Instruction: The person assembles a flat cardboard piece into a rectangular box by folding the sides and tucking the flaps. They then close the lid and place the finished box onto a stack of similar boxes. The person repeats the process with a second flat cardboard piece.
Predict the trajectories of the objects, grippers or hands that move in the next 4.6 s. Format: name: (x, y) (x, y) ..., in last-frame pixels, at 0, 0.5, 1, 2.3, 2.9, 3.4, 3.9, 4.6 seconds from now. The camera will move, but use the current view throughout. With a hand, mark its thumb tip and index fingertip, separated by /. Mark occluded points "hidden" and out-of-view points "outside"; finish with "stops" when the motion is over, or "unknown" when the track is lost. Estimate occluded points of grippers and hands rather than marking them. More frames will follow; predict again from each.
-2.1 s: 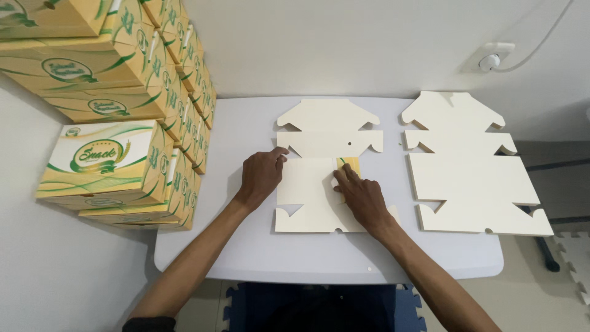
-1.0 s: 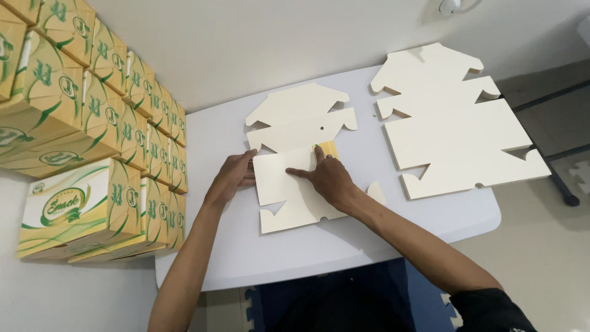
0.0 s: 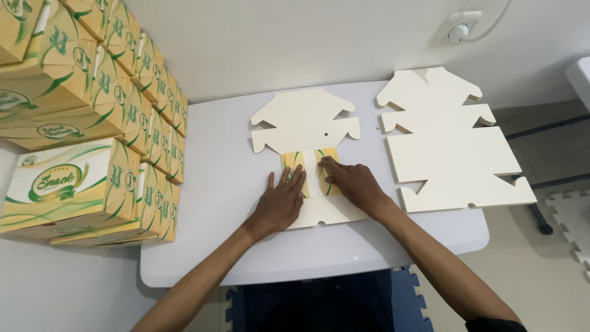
cream and yellow foldable cardboard snack box: (309, 160) (305, 163) (309, 164) (303, 162) (308, 188) (301, 180) (304, 160) (311, 161)
left hand: (301, 194)/(306, 174) (303, 193)/(300, 160) (271, 193)/(261, 174) (329, 223)/(339, 208) (260, 199)/(303, 191) (272, 205)/(277, 204) (306, 191)/(304, 184) (320, 192)/(317, 185)
right hand: (329, 178)/(325, 166) (319, 184)/(318, 173) (368, 176)/(360, 162) (358, 176)/(343, 170) (308, 271)/(311, 225) (325, 248)/(317, 237) (345, 195)/(349, 193) (343, 182)/(353, 180)

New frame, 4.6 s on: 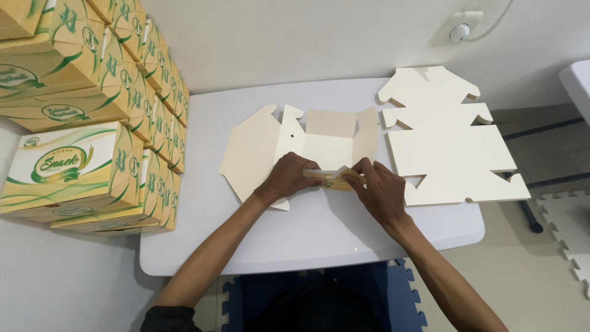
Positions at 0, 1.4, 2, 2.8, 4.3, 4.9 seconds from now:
cream and yellow foldable cardboard snack box: (313, 153) (315, 153) (313, 152) (319, 149) (305, 151) (297, 147)
left hand: (322, 184)/(319, 177) (326, 187)/(323, 181) (324, 188)/(323, 182) (319, 185)/(322, 177) (282, 202)/(293, 188) (277, 186)/(277, 178)
right hand: (345, 174)/(356, 172) (341, 181)/(345, 171) (337, 182)/(342, 177) (334, 195)/(339, 168) (292, 212)/(290, 196) (301, 175)/(301, 175)

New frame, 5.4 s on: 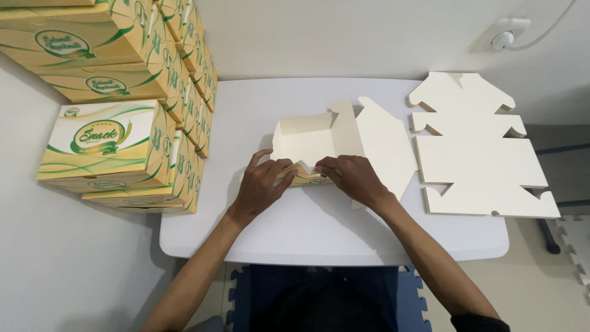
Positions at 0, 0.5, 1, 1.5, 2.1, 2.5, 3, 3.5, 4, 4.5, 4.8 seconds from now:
cream and yellow foldable cardboard snack box: (327, 148) (329, 143) (328, 142) (330, 141) (330, 141) (330, 140) (332, 140) stops
left hand: (296, 173)/(292, 165) (300, 173)/(296, 165) (301, 169)/(298, 162) (304, 174)/(304, 164) (308, 172)/(303, 165) (307, 171)/(303, 162) (309, 171)/(310, 163) (314, 174)/(313, 167) (318, 174)/(315, 165) stops
right hand: (322, 167)/(320, 168) (318, 168)/(313, 166) (323, 171)/(314, 164) (321, 170)/(314, 166) (321, 171)/(313, 167) (322, 175)/(314, 161) (360, 196)/(349, 184) (340, 165)/(338, 163) (333, 165)/(333, 160) stops

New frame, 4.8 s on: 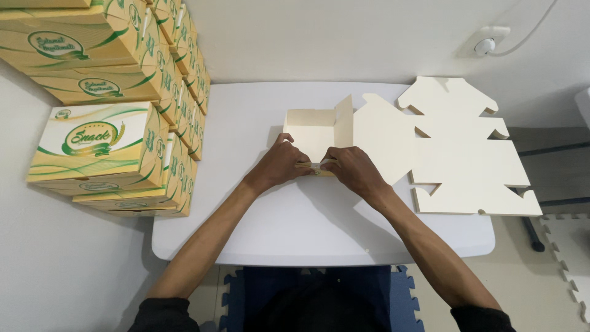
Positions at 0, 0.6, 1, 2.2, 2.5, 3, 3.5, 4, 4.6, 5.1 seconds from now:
left hand: (313, 176)/(309, 169) (309, 178)/(319, 151) (307, 178)/(319, 150) (309, 175)/(318, 151) (311, 176)/(322, 146) (313, 178)/(320, 147) (312, 177)/(318, 146) (312, 178)/(318, 147) (317, 170)/(314, 162) (310, 171)/(312, 146)
right hand: (327, 167)/(327, 164) (324, 171)/(322, 165) (326, 171)/(322, 165) (329, 163)/(325, 158) (330, 159)/(325, 159) (329, 164)/(325, 156) (325, 169)/(331, 164) (324, 169)/(326, 165) (327, 169)/(325, 161) (354, 163)/(344, 163)

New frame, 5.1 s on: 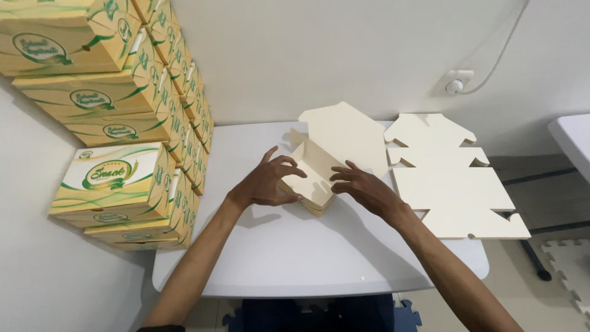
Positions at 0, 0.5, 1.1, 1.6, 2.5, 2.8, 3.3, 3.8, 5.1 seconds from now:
cream and yellow foldable cardboard snack box: (319, 168) (327, 165) (324, 163) (318, 156) (320, 154) (320, 152) (323, 153) (321, 152) (327, 189)
left hand: (302, 200)/(304, 178) (329, 202)/(329, 193) (284, 198)/(303, 193) (310, 183)/(311, 178) (317, 178)/(320, 168) (321, 181)/(329, 163) (325, 183)/(326, 165) (321, 183)/(327, 167) (292, 180)/(308, 183)
right hand: (343, 192)/(334, 192) (333, 190)/(329, 177) (337, 192)/(335, 186) (339, 183)/(332, 174) (333, 182)/(329, 177) (333, 183)/(328, 177) (332, 183)/(329, 178) (332, 183)/(328, 177) (365, 173)/(369, 160)

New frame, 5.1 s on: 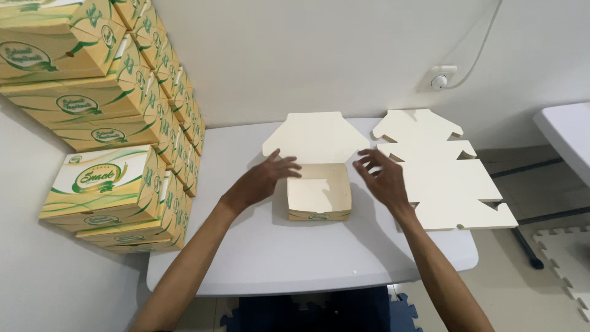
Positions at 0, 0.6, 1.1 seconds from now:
left hand: (283, 175)/(299, 178) (317, 128)/(318, 106) (327, 127)/(328, 118)
right hand: (355, 166)/(358, 153) (339, 148)/(341, 135) (338, 148)/(342, 135)

